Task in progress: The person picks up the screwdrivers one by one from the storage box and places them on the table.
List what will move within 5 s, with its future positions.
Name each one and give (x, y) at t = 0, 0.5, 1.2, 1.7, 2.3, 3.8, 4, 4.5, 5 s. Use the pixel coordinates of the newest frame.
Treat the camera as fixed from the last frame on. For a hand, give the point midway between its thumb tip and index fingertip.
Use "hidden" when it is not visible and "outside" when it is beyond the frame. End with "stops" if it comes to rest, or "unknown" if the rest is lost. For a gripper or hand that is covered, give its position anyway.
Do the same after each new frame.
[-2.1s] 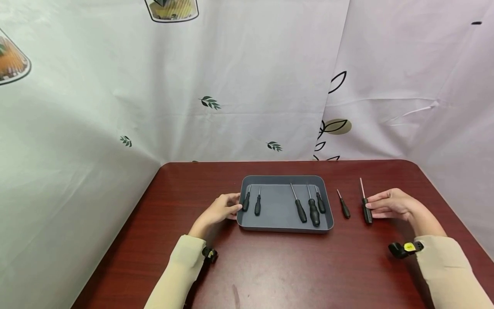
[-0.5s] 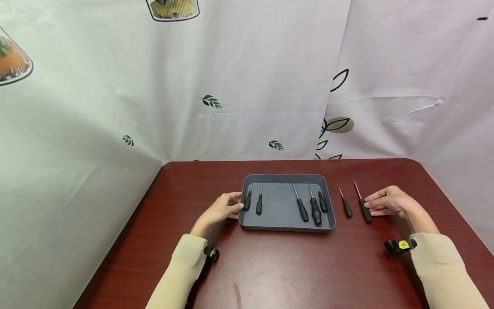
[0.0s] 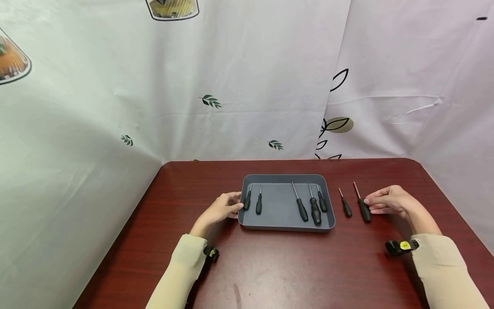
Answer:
right hand: (365, 204) (361, 197) (347, 190) (333, 188) (325, 189) (287, 191) (283, 192) (269, 197) (262, 199)

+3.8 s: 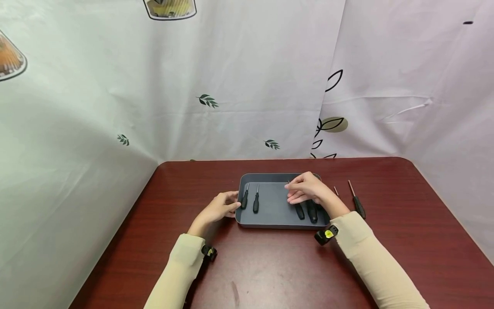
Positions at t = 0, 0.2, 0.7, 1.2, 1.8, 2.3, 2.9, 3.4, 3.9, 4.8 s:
small black-handled screwdriver: (256, 201) (256, 201) (256, 201) (256, 201) (256, 201) (256, 201) (257, 201) (259, 201) (260, 199) (267, 196)
right hand: (284, 190) (280, 191) (266, 195) (259, 198) (253, 202) (251, 202) (252, 202) (254, 202) (256, 202) (264, 198)

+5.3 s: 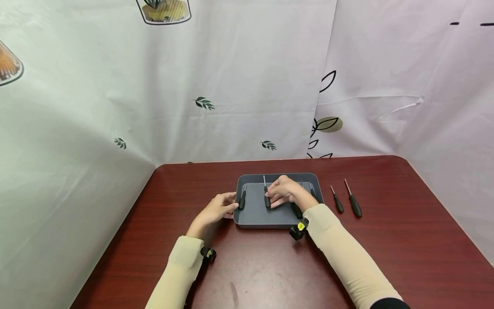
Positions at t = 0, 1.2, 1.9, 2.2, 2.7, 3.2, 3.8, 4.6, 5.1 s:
small black-handled screwdriver: (266, 194) (272, 192) (281, 191) (285, 191) (287, 191) (295, 191) (301, 191) (312, 191) (322, 189)
right hand: (264, 195) (270, 193) (280, 191) (283, 191) (286, 192) (294, 191) (301, 192) (312, 191) (322, 190)

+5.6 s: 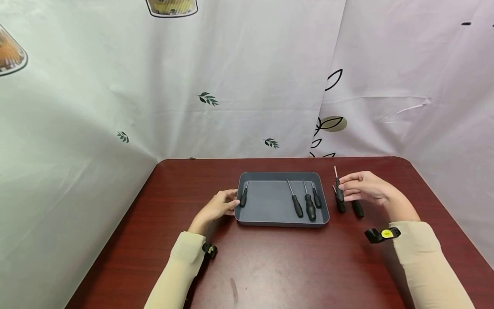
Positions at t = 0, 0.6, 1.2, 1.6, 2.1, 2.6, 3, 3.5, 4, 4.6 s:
small black-handled screwdriver: (339, 187) (347, 191) (355, 188) (364, 189) (369, 191) (372, 193) stops
right hand: (339, 187) (345, 192) (358, 191) (366, 192) (371, 193) (371, 197) stops

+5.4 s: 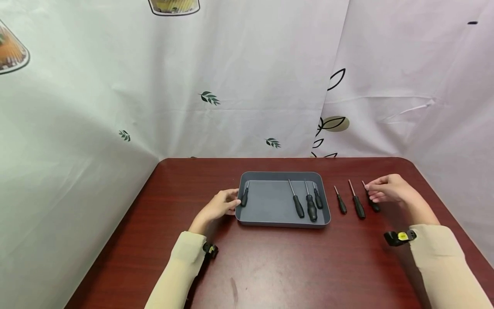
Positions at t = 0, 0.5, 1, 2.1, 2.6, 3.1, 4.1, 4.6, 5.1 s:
right hand: (367, 189) (358, 187) (346, 185) (312, 184) (299, 186) (284, 190) (262, 194) (253, 195) (246, 194)

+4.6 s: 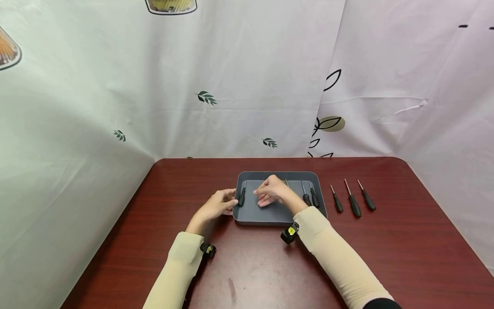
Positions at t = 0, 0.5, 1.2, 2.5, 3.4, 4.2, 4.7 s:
small black-handled screwdriver: (242, 195) (242, 195) (242, 195) (240, 197) (245, 195) (248, 193) (253, 192)
right hand: (251, 195) (244, 194) (239, 194) (235, 197) (240, 196) (244, 193) (250, 192)

